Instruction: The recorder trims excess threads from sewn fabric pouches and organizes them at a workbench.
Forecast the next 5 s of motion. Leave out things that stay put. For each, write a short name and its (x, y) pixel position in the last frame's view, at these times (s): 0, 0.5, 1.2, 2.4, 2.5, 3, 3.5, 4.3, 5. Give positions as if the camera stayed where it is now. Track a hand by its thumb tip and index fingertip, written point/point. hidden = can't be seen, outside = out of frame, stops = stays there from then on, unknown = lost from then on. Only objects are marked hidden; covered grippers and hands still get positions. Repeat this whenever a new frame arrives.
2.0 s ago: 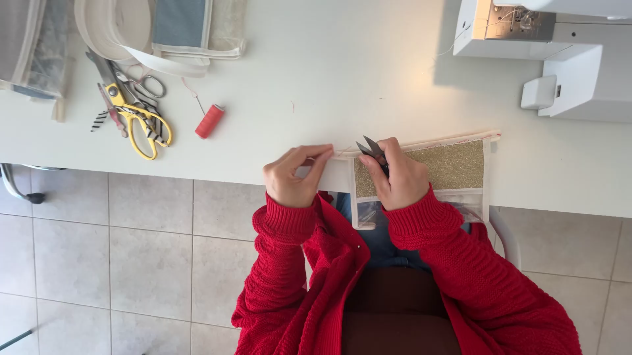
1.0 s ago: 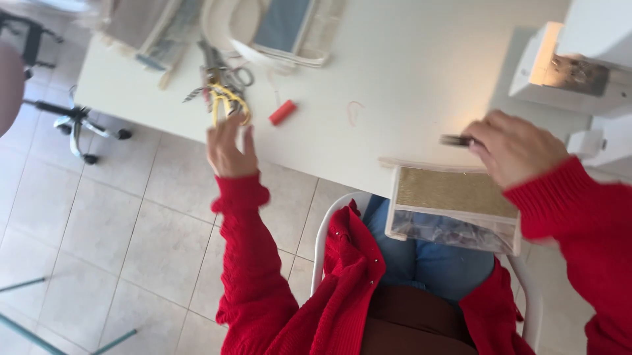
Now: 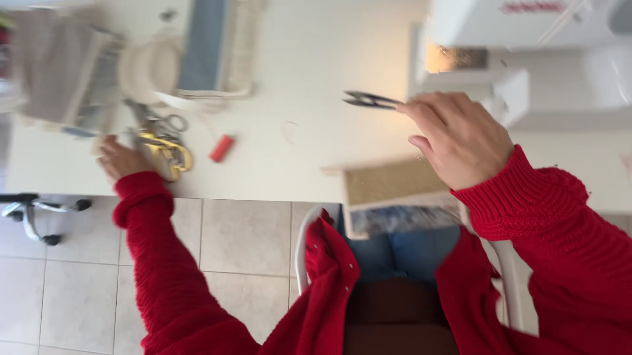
gold glitter zipper pouch: (400, 193) (400, 193) (400, 193) (443, 192) (442, 191) (439, 183) stops
metal tweezers with pink grip: hidden hidden (332, 222) (420, 186) (418, 183) (411, 185) (411, 184) (413, 185) (419, 186)
left hand: (133, 139)/(117, 138) (117, 169)/(100, 152) (330, 228)/(318, 210) (376, 200)/(373, 190) (375, 199)/(375, 190) (372, 196)/(368, 184) (374, 195)/(369, 184) (371, 194)/(366, 183) (379, 197)/(377, 188)
right hand: (419, 134)/(405, 105) (468, 203)/(471, 173) (363, 226)/(347, 212) (403, 189)/(397, 181) (401, 192)/(394, 185) (395, 193)/(394, 183) (391, 191)/(394, 188) (392, 191)/(397, 189) (396, 191)/(399, 190)

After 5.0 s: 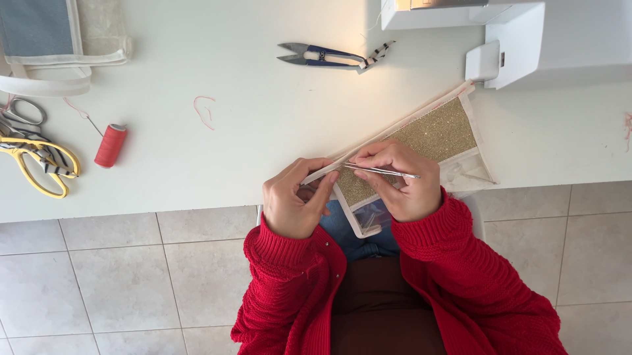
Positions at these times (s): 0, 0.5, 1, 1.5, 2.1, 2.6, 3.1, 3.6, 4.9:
gold glitter zipper pouch: (413, 158) (413, 157) (411, 157) (413, 158) (411, 160) (378, 184) (378, 187) (408, 171) (404, 159)
metal tweezers with pink grip: (381, 171) (380, 171) (389, 166) (377, 176) (396, 182) (218, 90) (194, 95) (379, 164) (402, 143)
left hand: (335, 176)/(332, 165) (334, 177)/(331, 166) (333, 177)/(331, 166) (335, 177)/(332, 166) (335, 174)/(330, 163) (336, 175)/(331, 166) (338, 172)/(333, 156) (332, 170)/(330, 158) (328, 164)/(329, 158)
right hand: (356, 168)/(359, 166) (355, 166)/(359, 164) (360, 162)/(363, 161) (353, 164)/(356, 168) (362, 170)/(364, 170) (224, 97)/(211, 93) (199, 101)/(184, 95) (353, 163)/(354, 159) (374, 141)/(381, 137)

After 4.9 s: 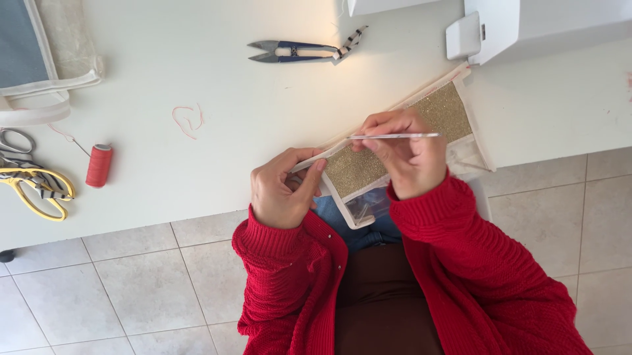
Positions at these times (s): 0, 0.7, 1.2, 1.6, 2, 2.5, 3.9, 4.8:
gold glitter zipper pouch: (397, 153) (399, 153) (396, 153) (395, 154) (395, 156) (396, 155) (406, 167) (393, 159)
metal tweezers with pink grip: (394, 136) (383, 148) (410, 132) (387, 139) (429, 120) (397, 143) (398, 168) (401, 130)
left hand: (322, 163)/(322, 157) (334, 153)/(332, 149) (330, 152)/(329, 149) (331, 151)/(329, 148) (331, 152)/(330, 149) (331, 152)/(330, 149) (364, 168)/(367, 147) (224, 131)/(178, 125)
right hand: (365, 136)/(372, 131) (364, 149)/(362, 144) (379, 128)/(385, 123) (365, 139)/(367, 135) (401, 111)/(406, 108) (377, 136)/(377, 130) (368, 161)/(369, 160) (382, 135)/(393, 125)

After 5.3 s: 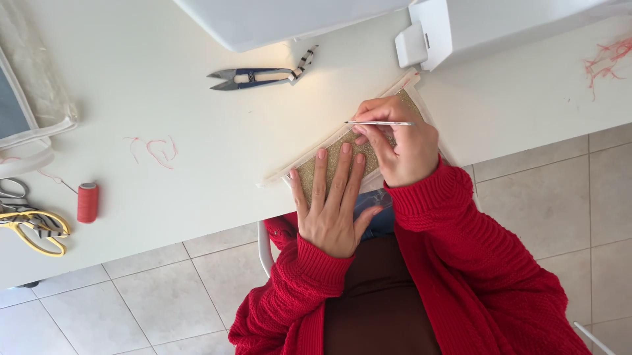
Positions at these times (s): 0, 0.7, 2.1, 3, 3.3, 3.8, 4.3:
gold glitter zipper pouch: (360, 158) (365, 153) (363, 154) (367, 158) (372, 151) (358, 167) (362, 167)
metal tweezers with pink grip: (379, 123) (393, 119) (414, 101) (444, 139) (430, 151) (417, 103) (417, 113)
left hand: (387, 205)/(362, 155) (387, 204)/(365, 156) (394, 180)/(376, 132) (379, 168)/(358, 140) (350, 156)/(348, 155) (238, 161)/(200, 136) (407, 197)/(393, 147)
right hand: (361, 119)/(357, 121) (376, 112)/(375, 117) (398, 97)/(396, 92) (420, 127)/(417, 127) (399, 141)/(402, 134) (402, 97)/(401, 93) (402, 111)/(401, 108)

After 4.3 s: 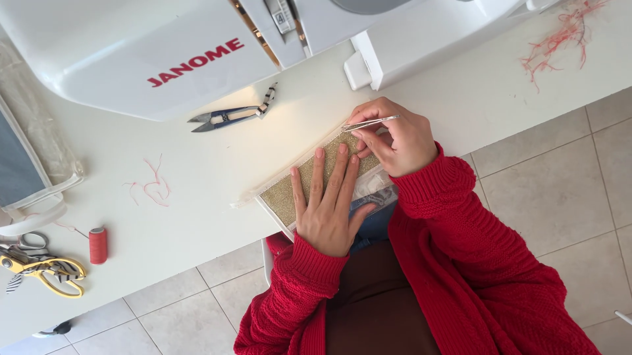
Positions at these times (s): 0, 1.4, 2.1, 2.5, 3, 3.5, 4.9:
gold glitter zipper pouch: (331, 177) (322, 185) (322, 190) (319, 193) (317, 188) stops
metal tweezers with pink grip: (369, 123) (351, 161) (372, 176) (333, 202) (323, 201) (325, 198) (344, 169)
left hand: (378, 200)/(356, 156) (183, 187)/(171, 177) (284, 214)/(288, 211) (314, 231)/(299, 205) (315, 224)/(303, 200) (311, 221)/(301, 197) (289, 194)/(299, 196)
right hand: (356, 123)/(355, 121) (333, 161)/(332, 156) (339, 170)/(340, 164) (312, 194)/(309, 193) (304, 193)/(305, 193) (308, 190)/(306, 189) (328, 176)/(327, 171)

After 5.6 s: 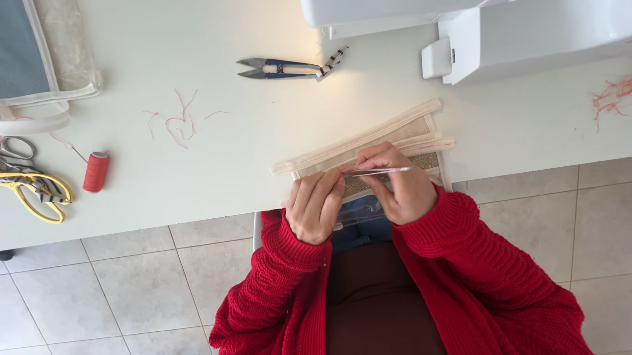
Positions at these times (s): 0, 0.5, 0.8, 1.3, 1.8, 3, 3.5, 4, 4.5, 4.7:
gold glitter zipper pouch: (367, 173) (370, 171) (371, 172) (373, 177) (370, 175) (368, 172) (368, 174) (377, 166) (382, 166) (388, 164)
metal tweezers with pink grip: (377, 172) (373, 170) (379, 165) (381, 167) (377, 162) (389, 163) (525, 190) (497, 144) (470, 130) (466, 129)
left hand: (340, 174)/(344, 179) (342, 192)/(344, 198) (300, 214)/(310, 211) (148, 112)/(147, 82) (358, 189)/(362, 190) (348, 242)/(339, 222) (372, 234)/(368, 213) (394, 151)/(395, 108) (416, 112)/(417, 111) (416, 111)/(417, 111)
right hand: (361, 171)/(363, 165) (358, 168)/(359, 166) (361, 166)/(363, 165) (366, 172)/(369, 166) (362, 168)/(364, 162) (368, 169)/(369, 161) (478, 178)/(491, 171) (467, 132)/(478, 122) (445, 117)/(453, 113) (443, 115)/(449, 113)

